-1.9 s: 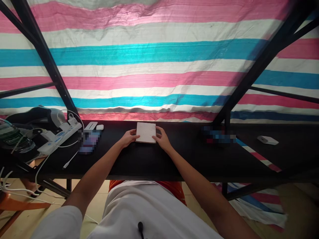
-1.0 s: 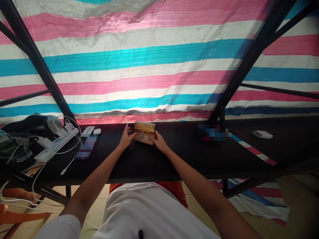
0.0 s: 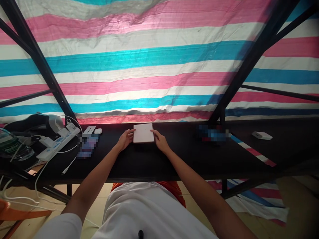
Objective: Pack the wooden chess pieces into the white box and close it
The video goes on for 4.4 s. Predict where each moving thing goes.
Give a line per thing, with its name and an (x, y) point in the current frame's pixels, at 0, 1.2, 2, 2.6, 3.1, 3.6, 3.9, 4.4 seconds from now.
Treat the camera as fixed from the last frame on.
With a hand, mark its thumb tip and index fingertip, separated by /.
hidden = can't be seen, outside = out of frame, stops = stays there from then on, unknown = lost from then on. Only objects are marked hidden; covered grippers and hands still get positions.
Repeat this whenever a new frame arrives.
smartphone: (88, 146) (88, 146) (91, 143) (91, 146) (98, 138) (128, 132) (124, 136) (101, 145)
left hand: (133, 131)/(135, 128) (138, 136)/(136, 129) (104, 143)/(93, 136) (97, 144)/(87, 137) (105, 141)/(92, 128) (136, 143)/(113, 118) (132, 143)/(111, 121) (107, 144)/(98, 140)
right hand: (155, 137)/(151, 130) (152, 134)/(150, 132) (154, 135)/(155, 135) stops

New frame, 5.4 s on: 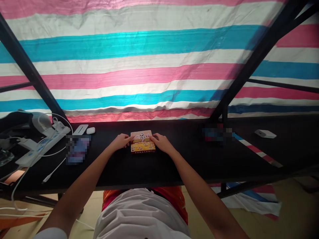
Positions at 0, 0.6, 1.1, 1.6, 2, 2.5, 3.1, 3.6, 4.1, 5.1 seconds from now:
yellow printed box lid with white inside: (143, 141) (144, 120) (157, 121) (160, 124) (154, 129) (148, 128) (159, 128) (164, 129) (173, 136) (162, 145)
left hand: (134, 139)/(130, 145) (132, 132)/(132, 122) (133, 137)/(134, 132) stops
right hand: (150, 137)/(151, 139) (155, 122)/(155, 117) (161, 127)/(161, 129) (165, 131)/(165, 128) (162, 132)/(162, 127) (155, 133)/(154, 130) (168, 127)/(167, 128) (157, 133)/(156, 134) (157, 133)/(156, 131) (151, 138)/(149, 132)

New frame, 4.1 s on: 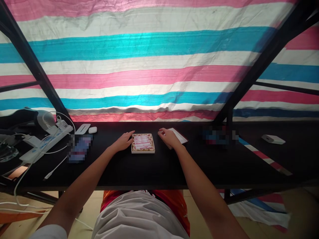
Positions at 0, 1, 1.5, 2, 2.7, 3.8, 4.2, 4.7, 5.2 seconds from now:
yellow printed box lid with white inside: (176, 137) (164, 146) (165, 145) (165, 145) (166, 138) (149, 127) (142, 127) stops
left hand: (133, 138)/(135, 131) (133, 139)/(135, 132) (134, 137)/(136, 133) (138, 143)/(139, 134) (135, 138)/(137, 133) stops
right hand: (160, 134)/(158, 132) (153, 139)/(151, 133) (157, 140)/(151, 133) (155, 139)/(151, 133) (154, 138)/(151, 131) (160, 130)/(157, 128) (153, 132)/(150, 130) (155, 133)/(150, 130) (147, 141)/(147, 134)

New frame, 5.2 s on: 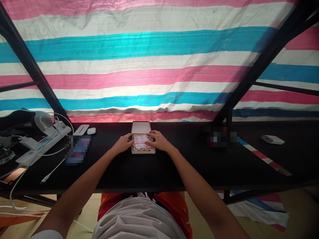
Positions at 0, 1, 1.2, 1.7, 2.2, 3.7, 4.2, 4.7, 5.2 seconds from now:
folded white and red paper chessboard: (143, 142) (160, 133) (165, 132) (162, 133) (159, 132) (156, 129) stops
left hand: (133, 141)/(135, 135) (134, 137)/(135, 135) (131, 133)/(134, 131) (134, 134)/(137, 132) (133, 134)/(135, 133) (132, 133)/(135, 131) (136, 139)/(137, 138) stops
right hand: (146, 142)/(146, 135) (165, 131)/(164, 125) (171, 131)/(171, 126) (167, 132)/(164, 129) (167, 130)/(164, 125) (151, 136)/(148, 134) (154, 136)/(147, 136) (151, 138)/(148, 136) (148, 137)/(148, 134)

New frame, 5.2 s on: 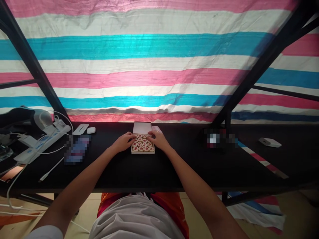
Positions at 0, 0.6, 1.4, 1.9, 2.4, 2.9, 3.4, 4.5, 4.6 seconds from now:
round wooden chess piece: (150, 136) (159, 139) (156, 138) stops
left hand: (136, 139)/(137, 137) (136, 140)/(137, 137) (136, 140)/(138, 137) (136, 140)/(138, 137) (136, 140)/(138, 137) (136, 140)/(138, 137) (136, 140)/(138, 136) (135, 137)/(135, 137) (135, 139)/(133, 142)
right hand: (148, 137)/(147, 134) (158, 137)/(157, 135) (152, 141)/(146, 139) (160, 136)/(159, 133) (158, 140)/(156, 137) (155, 144)/(153, 137) (154, 140)/(152, 134) (151, 139)/(144, 137) (151, 139)/(145, 138)

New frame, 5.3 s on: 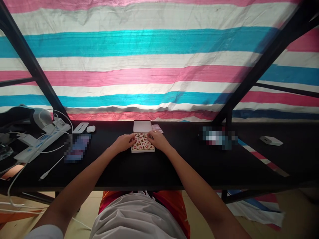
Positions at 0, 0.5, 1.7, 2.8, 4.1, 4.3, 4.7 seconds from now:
left hand: (136, 140)/(134, 142) (144, 145)/(147, 141) (140, 139)/(142, 136) (136, 135)/(137, 133) stops
right hand: (147, 138)/(147, 138) (162, 135)/(162, 133) (145, 139)/(145, 138) (161, 141)/(160, 135) (161, 138)/(157, 136) stops

